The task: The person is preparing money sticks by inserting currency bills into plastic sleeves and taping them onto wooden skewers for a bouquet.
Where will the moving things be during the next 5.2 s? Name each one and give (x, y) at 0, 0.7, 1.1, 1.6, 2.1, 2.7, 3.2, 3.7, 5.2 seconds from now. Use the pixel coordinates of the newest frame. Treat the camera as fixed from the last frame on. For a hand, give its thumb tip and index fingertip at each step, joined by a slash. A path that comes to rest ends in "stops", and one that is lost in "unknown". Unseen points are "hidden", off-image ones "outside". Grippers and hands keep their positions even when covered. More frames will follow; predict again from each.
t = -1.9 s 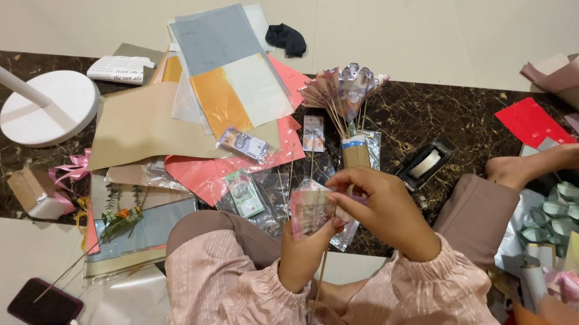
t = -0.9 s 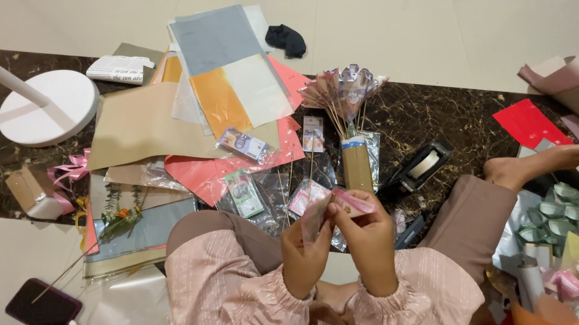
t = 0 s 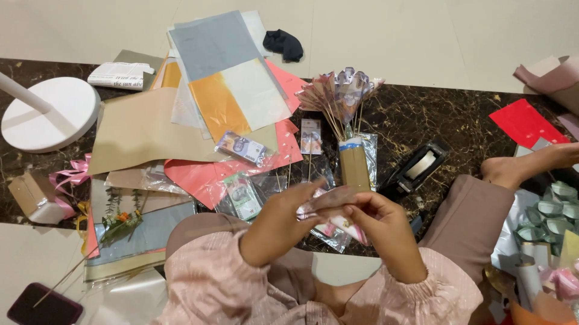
pink sleeved banknote on a wooden skewer: (335, 207) (338, 221) (335, 224) (330, 221) (329, 222) (328, 235) (326, 240) (324, 245) (326, 241)
left hand: (324, 221)/(325, 179) (327, 228)/(323, 219) (316, 217)/(320, 212) (307, 212)/(310, 211) (310, 214)/(314, 221) (318, 225)/(323, 224) (320, 224)/(312, 242) (319, 223)/(327, 221) (311, 213)/(319, 212)
right hand: (346, 210)/(344, 204) (340, 229)/(343, 225) (336, 230)/(340, 228) (323, 258)/(334, 239) (324, 248)/(324, 237) (358, 223)/(358, 204) (343, 226)/(340, 209) (351, 227)/(337, 227) (336, 242)/(333, 241)

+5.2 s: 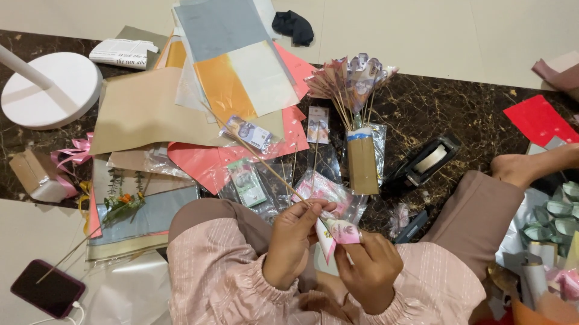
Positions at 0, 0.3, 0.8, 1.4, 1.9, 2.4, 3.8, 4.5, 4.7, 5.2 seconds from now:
pink sleeved banknote on a wooden skewer: (334, 234) (342, 230) (343, 230) (326, 218) (327, 219) (324, 220) (325, 227) (329, 235) (329, 225) (331, 231)
left hand: (319, 205)/(327, 203) (322, 206)/(334, 205) (316, 209)/(331, 206) (314, 195)/(323, 199) (317, 198)/(324, 198) (315, 200)/(322, 199) (310, 200)/(316, 198) (337, 216)/(310, 179) (339, 223)/(313, 180) (347, 234)/(323, 180)
right hand: (345, 235)/(342, 234) (345, 233)/(349, 225) (337, 236)/(345, 228) (332, 224)/(338, 222) (333, 224)/(339, 224) (339, 238)/(345, 227) (410, 184)/(420, 188) (393, 187)/(394, 177) (354, 211)/(350, 197) (336, 221)/(334, 215)

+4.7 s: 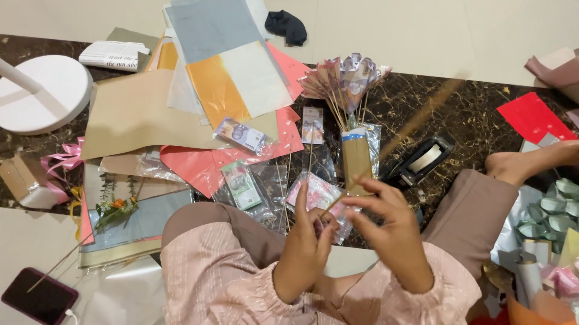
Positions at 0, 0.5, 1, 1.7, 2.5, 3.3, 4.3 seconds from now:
left hand: (332, 225)/(305, 182) (340, 237)/(315, 182) (346, 242)/(337, 201) (341, 226)/(334, 225) (341, 236)/(338, 215) (342, 223)/(334, 209) (322, 217)/(327, 208)
right hand: (347, 213)/(343, 199) (329, 224)/(327, 218) (331, 227)/(328, 219) (364, 215)/(359, 212) (331, 226)/(357, 192) (344, 226)/(354, 209) (325, 223)/(354, 206)

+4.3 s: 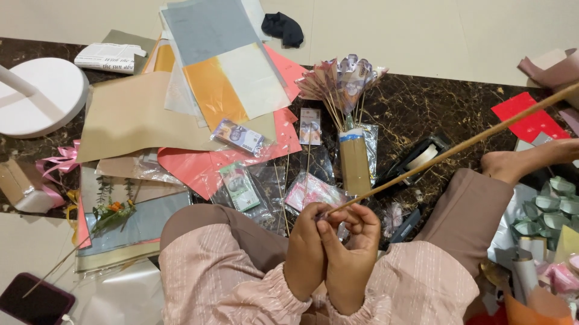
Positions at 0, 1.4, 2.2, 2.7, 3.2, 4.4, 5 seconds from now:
pink sleeved banknote on a wooden skewer: (323, 221) (321, 227) (324, 232) (325, 254) (325, 256) (331, 216) (333, 214)
left hand: (320, 218)/(325, 208) (337, 223)/(328, 215) (345, 242)/(331, 193) (339, 261)/(338, 203) (337, 265)/(345, 208) (346, 248)/(335, 180) (347, 277)/(327, 195)
right hand: (323, 223)/(352, 206) (334, 215)/(340, 205) (336, 218)/(323, 219) (335, 235)/(327, 236) (335, 231)/(336, 237) (335, 239)/(325, 244) (331, 244)/(329, 229)

